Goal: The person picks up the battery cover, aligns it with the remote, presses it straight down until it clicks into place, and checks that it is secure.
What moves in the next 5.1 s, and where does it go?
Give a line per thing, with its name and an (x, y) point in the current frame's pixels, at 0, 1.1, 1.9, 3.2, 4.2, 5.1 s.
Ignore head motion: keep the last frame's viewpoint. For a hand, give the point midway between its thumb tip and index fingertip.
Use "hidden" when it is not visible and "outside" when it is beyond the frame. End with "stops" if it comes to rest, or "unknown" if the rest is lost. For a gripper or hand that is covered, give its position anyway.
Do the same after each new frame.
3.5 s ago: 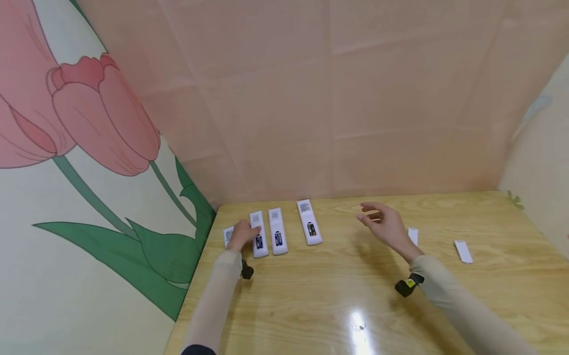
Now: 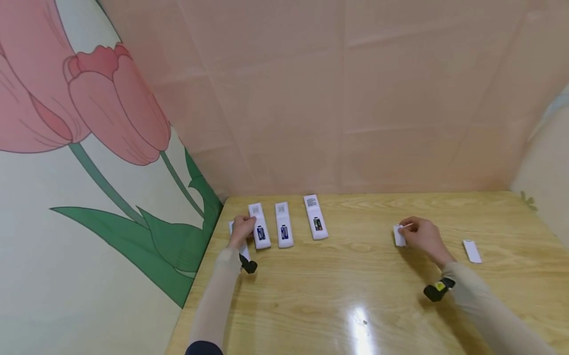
white remote control: (260, 226) (267, 224) (274, 225) (293, 225) (305, 224) (313, 223)
white battery cover: (399, 236) (396, 228) (389, 228) (374, 223) (366, 222) (358, 223)
left hand: (265, 219) (272, 216) (279, 216) (299, 216) (310, 213) (319, 213)
right hand: (410, 227) (409, 220) (403, 219) (389, 215) (380, 214) (371, 214)

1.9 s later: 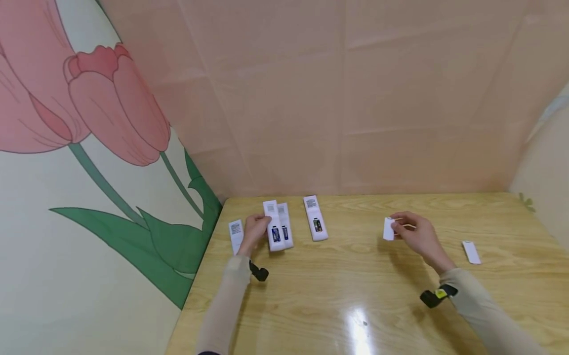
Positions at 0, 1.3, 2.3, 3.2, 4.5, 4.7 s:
white remote control: (274, 226) (293, 226) (304, 225) (313, 224) (322, 226) (323, 226)
white battery cover: (389, 229) (374, 224) (366, 223) (358, 224) (345, 225) (342, 226)
left hand: (279, 217) (299, 217) (310, 214) (319, 214) (327, 216) (328, 216)
right hand: (402, 220) (389, 216) (380, 215) (371, 215) (358, 216) (355, 217)

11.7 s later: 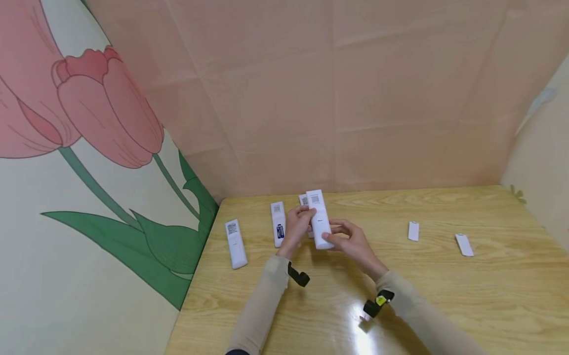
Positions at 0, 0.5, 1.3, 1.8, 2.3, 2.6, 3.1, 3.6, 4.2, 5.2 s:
white remote control: (319, 219) (310, 218) (293, 216) (284, 218) (276, 219) (272, 220) (268, 221) (264, 226) (261, 230) (259, 233)
white battery cover: (322, 232) (313, 231) (296, 229) (287, 230) (279, 232) (275, 233) (271, 234) (266, 237) (264, 240) (262, 244)
left hand: (325, 208) (315, 207) (297, 207) (287, 209) (280, 211) (277, 213) (272, 215) (267, 220) (264, 223) (263, 228)
right hand: (336, 230) (329, 234) (312, 231) (304, 233) (297, 236) (294, 237) (289, 238) (285, 241) (282, 244) (281, 248)

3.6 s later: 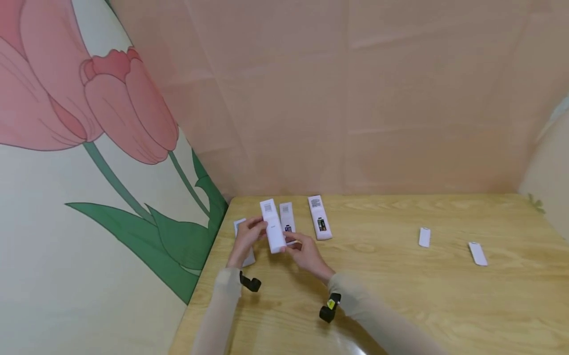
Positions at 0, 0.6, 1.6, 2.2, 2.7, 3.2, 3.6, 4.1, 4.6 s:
white remote control: (273, 226) (276, 228) (275, 231) (279, 232) (277, 234) stops
left hand: (276, 220) (273, 223) (271, 228) (273, 232) (274, 234) (274, 238) (274, 240) (273, 238) (274, 230)
right hand: (293, 241) (289, 244) (289, 248) (288, 248) (288, 249) (288, 252) (288, 253) (288, 254) (295, 252)

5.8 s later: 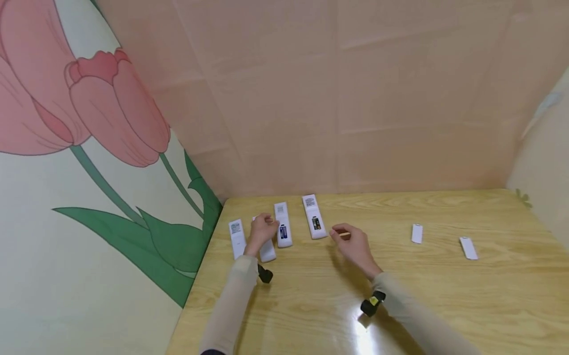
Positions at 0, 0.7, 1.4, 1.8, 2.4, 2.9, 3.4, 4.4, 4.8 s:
white battery cover: (417, 234) (417, 234) (417, 234) (417, 234) (417, 234) (416, 230) (417, 232) (414, 229) (407, 226)
right hand: (342, 230) (364, 223) (382, 216) (397, 216) (419, 222) (427, 229) (430, 229) (428, 222) (420, 219)

